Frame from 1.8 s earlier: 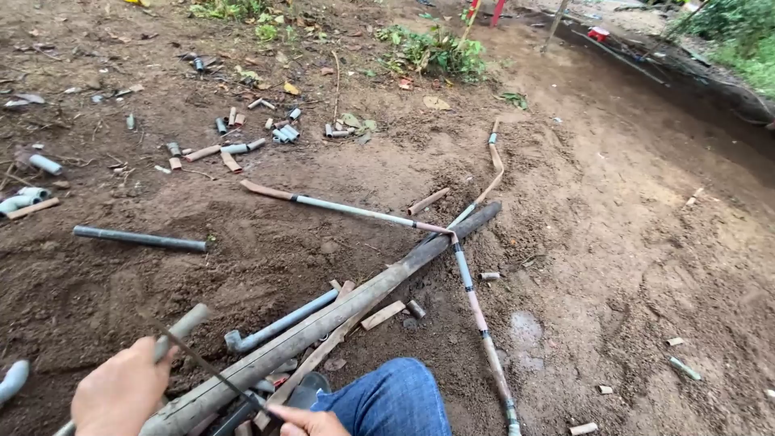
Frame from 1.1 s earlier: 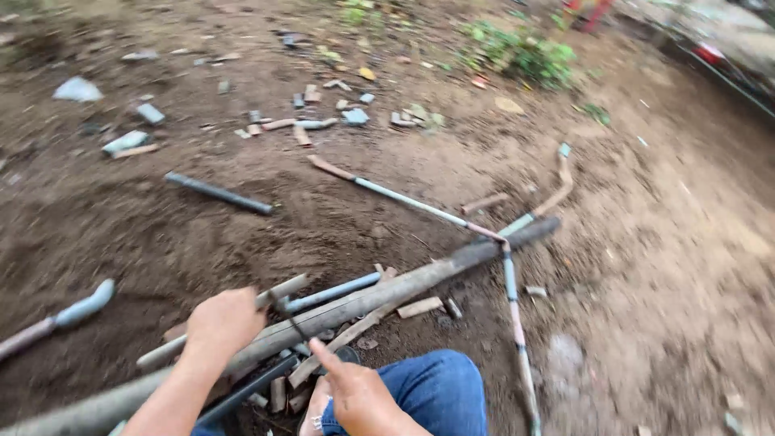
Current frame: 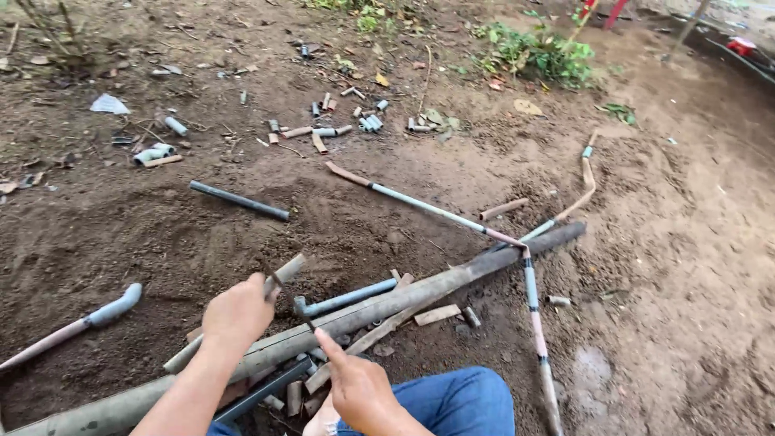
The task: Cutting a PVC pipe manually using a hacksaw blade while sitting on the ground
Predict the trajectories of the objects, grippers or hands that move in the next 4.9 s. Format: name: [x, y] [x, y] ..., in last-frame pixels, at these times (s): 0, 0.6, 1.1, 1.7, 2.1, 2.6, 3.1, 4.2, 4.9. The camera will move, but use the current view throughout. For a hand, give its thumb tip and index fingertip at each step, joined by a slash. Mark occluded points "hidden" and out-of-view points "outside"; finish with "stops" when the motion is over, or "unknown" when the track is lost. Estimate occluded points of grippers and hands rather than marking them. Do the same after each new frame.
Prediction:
short grey PVC pipe: [236, 314] [240, 299] [252, 288] [244, 286] [235, 299] [237, 300] [223, 309] [215, 312] [230, 316]
hacksaw blade with black taped grip: [298, 308] [298, 291] [311, 286] [345, 257] [292, 275] [282, 274] [282, 290] [292, 315] [302, 320]
left hand: [270, 293]/[255, 296] [273, 284]/[262, 282] [284, 271]/[275, 270] [278, 270]/[269, 271] [278, 281]/[255, 288] [264, 289]/[257, 287] [257, 291]/[251, 298] [252, 286]/[242, 301] [259, 302]/[253, 313]
right hand: [333, 368]/[320, 332] [345, 375]/[335, 334] [355, 367]/[346, 324] [366, 361]/[365, 318] [341, 362]/[333, 323] [337, 356]/[324, 320] [335, 366]/[320, 329] [342, 382]/[328, 349] [341, 384]/[331, 348]

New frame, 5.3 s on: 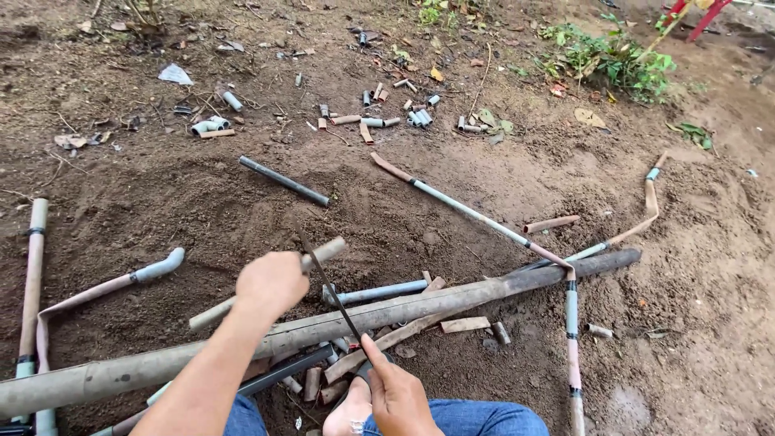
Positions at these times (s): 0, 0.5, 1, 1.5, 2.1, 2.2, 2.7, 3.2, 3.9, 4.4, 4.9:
short grey PVC pipe: [268, 283] [265, 289] [270, 283] [281, 289] [281, 286] [297, 297] [302, 298] [280, 292] [295, 291] [282, 286] [311, 296]
hacksaw blade with black taped grip: [334, 297] [335, 307] [336, 306] [337, 310] [342, 311] [341, 283] [343, 277] [341, 316] [342, 287] [347, 313] [352, 280]
left hand: [296, 275]/[292, 284] [299, 280]/[288, 296] [309, 273]/[293, 284] [315, 277]/[300, 291] [315, 271]/[300, 290] [324, 295]/[314, 296] [328, 301]/[319, 302] [305, 277]/[297, 290] [320, 291]/[311, 292] [306, 277]/[301, 289] [329, 299]/[324, 299]
right hand: [373, 376]/[366, 339] [370, 383]/[364, 345] [370, 379]/[364, 344] [365, 372]/[357, 343] [370, 372]/[362, 345] [371, 361]/[363, 336] [374, 356]/[366, 330] [367, 371]/[357, 345] [376, 365]/[366, 341] [382, 379]/[371, 352] [378, 370]/[379, 334]

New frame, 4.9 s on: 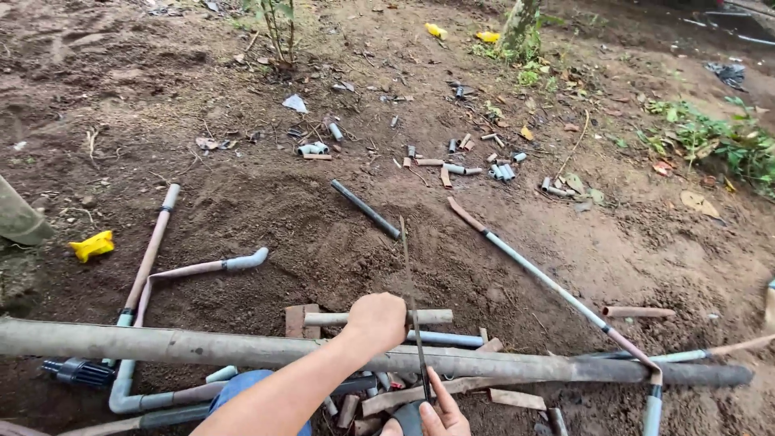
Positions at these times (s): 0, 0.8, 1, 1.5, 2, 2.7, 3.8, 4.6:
short grey PVC pipe: [378, 317] [357, 317] [365, 326] [371, 322] [381, 314] [366, 304] [369, 312] [375, 329]
hacksaw blade with black taped grip: [414, 312] [402, 360] [409, 323] [410, 326] [414, 326] [407, 355] stops
left hand: [394, 325]/[388, 324] [380, 322]/[372, 324] [390, 337]/[384, 331] [390, 338]/[384, 332] [398, 317]/[393, 318] [379, 312]/[375, 315] [385, 319]/[378, 318] [414, 357]/[398, 330]
right hand: [423, 411]/[430, 374] [417, 419]/[384, 424] [419, 397]/[387, 403] [418, 406]/[390, 411] [420, 417]/[391, 424] [420, 420]/[393, 430] [417, 417]/outside [423, 415]/[404, 415]

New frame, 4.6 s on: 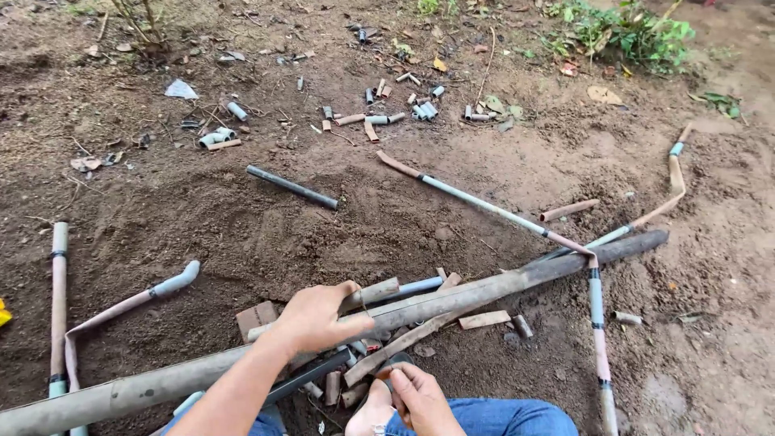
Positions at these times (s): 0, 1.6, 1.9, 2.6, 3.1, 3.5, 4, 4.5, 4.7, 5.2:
short grey PVC pipe: [323, 311] [321, 304] [323, 300] [323, 299] [324, 296] [325, 306] [304, 292] [312, 293] [302, 291] [304, 295]
hacksaw blade with black taped grip: [369, 317] [359, 312] [361, 308] [357, 302] [355, 288] [376, 316] [360, 306] [368, 307] [364, 311] [362, 305]
left hand: [367, 324]/[348, 303] [350, 276]/[344, 301] [354, 271]/[347, 297] [351, 272]/[338, 301] [356, 293]/[349, 297] [353, 295]/[360, 290] [334, 283]/[331, 284] [348, 283]/[341, 283] [338, 275]/[332, 274] [340, 288]/[325, 292]

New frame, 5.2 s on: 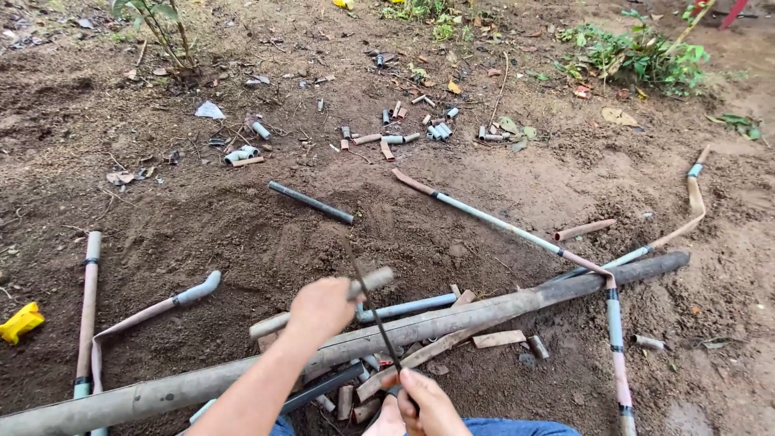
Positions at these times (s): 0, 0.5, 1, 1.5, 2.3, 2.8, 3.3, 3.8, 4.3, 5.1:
short grey PVC pipe: [321, 304] [331, 308] [344, 320] [338, 315] [292, 271] [292, 271] [276, 285] [200, 432] [223, 427] [316, 328]
hacksaw blade with black taped grip: [377, 315] [378, 303] [384, 305] [384, 304] [415, 300] [396, 308] [396, 312] [448, 287] [454, 288] [513, 324]
left hand: [356, 298]/[341, 301] [370, 299]/[351, 311] [367, 321]/[359, 322] [367, 314]/[354, 321] [316, 257]/[316, 254] [321, 254]/[316, 251] [309, 265]/[311, 272] [208, 420]/[218, 421] [227, 419]/outside [337, 320]/[336, 323]
right hand: [409, 372]/[386, 384] [415, 375]/[392, 386] [412, 372]/[394, 385] [403, 380]/[384, 387] [426, 404]/[412, 395] [418, 406]/[407, 399] [417, 408]/[404, 403] [459, 378]/[443, 373] [462, 372]/[447, 366] [497, 430]/[483, 413]

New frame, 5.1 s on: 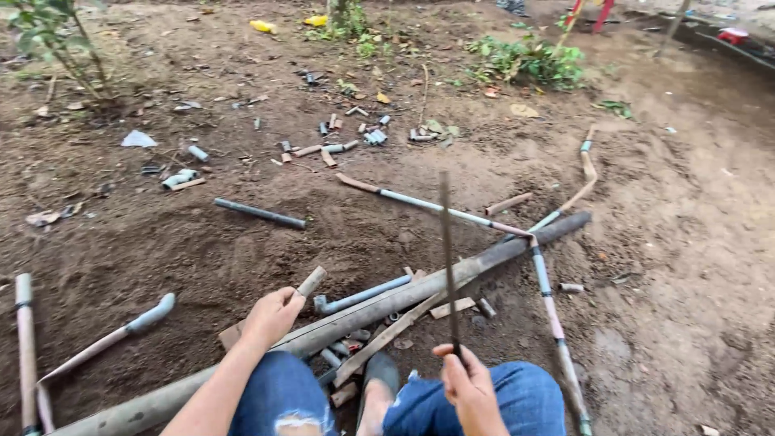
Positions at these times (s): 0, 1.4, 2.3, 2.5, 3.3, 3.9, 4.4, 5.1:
short grey PVC pipe: [279, 312] [304, 243] [302, 264] [298, 266] [285, 271] [269, 291] [259, 281] [268, 295]
hacksaw blade with black taped grip: [451, 272] [417, 284] [406, 290] [401, 289] [380, 300] [404, 287] [331, 306] [335, 317]
left hand: [297, 301]/[297, 306] [303, 215]/[327, 214] [324, 242]/[329, 243] [318, 246]/[328, 243] [297, 248]/[310, 264] [305, 281]/[299, 267] [292, 272]/[290, 256] [289, 278]/[282, 287]
right hand: [450, 361]/[437, 351] [429, 362]/[412, 360] [424, 362]/[405, 361] [423, 364]/[404, 365] [406, 374]/[389, 373] [417, 348]/[402, 345] [369, 365]/[350, 357] [372, 372]/[354, 366]

